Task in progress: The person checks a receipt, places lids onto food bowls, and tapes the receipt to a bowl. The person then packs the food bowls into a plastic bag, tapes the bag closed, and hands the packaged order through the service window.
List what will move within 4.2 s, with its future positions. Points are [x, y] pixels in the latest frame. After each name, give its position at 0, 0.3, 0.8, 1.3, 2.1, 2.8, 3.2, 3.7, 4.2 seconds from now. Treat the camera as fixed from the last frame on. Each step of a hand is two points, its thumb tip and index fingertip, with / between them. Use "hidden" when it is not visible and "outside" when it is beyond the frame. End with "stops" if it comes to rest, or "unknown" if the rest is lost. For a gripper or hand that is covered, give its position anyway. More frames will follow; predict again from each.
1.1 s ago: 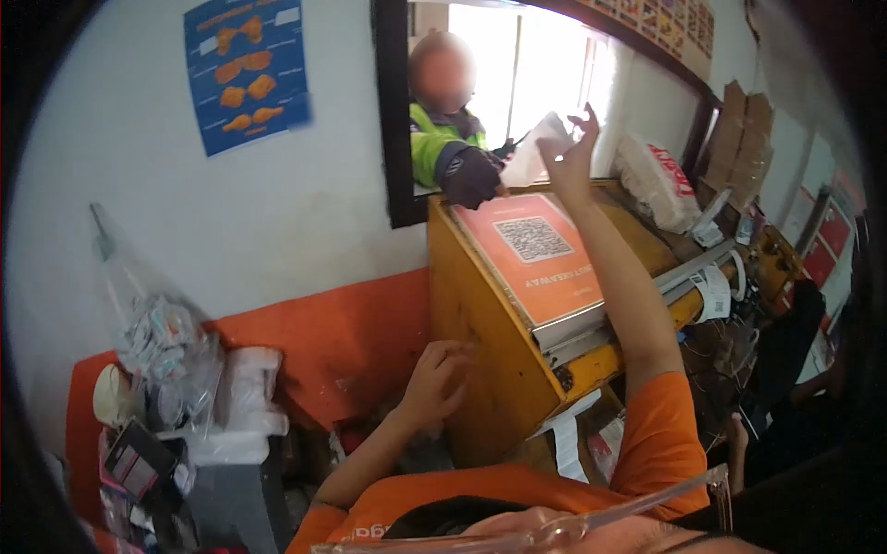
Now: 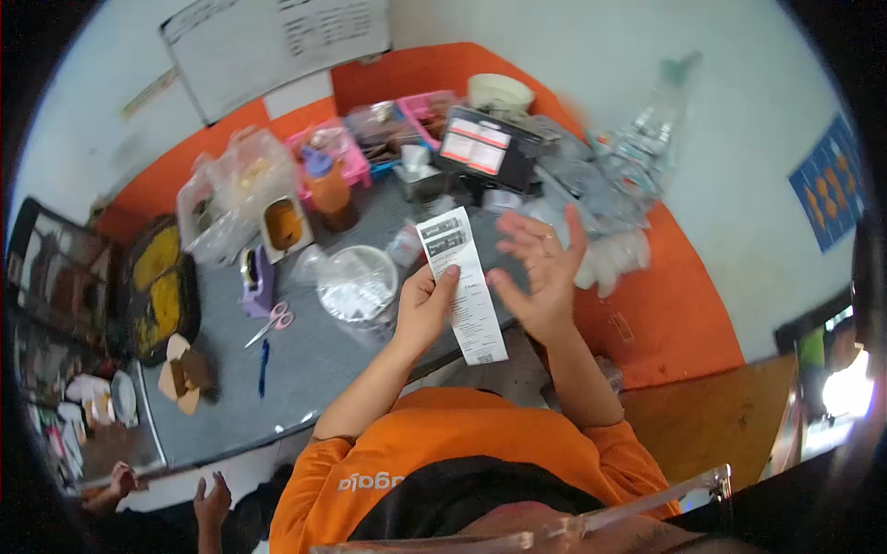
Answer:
white paper receipt: [463, 287] [412, 298] [377, 293] [378, 295] [379, 294] [412, 330] [686, 374] hidden [826, 420]
clear plastic bag of lidded food bowls: [358, 289] [358, 289] [358, 289] [358, 289] [358, 289] [402, 309] [683, 336] [836, 381] [824, 401]
left hand: [454, 268]/[469, 265] [410, 287]/[424, 289] [385, 329]/[387, 328] [387, 343]/[387, 335] [368, 354]/[353, 344] [414, 351]/[379, 303] [617, 390]/[636, 303] [806, 402]/[831, 346] [801, 413]/[820, 375]
right hand: [495, 272]/[564, 201] [408, 235]/[414, 180] [356, 248]/[357, 230] [413, 269]/[404, 258] [403, 318]/[415, 301] [416, 296]/[412, 290] [737, 322]/[739, 325] unknown

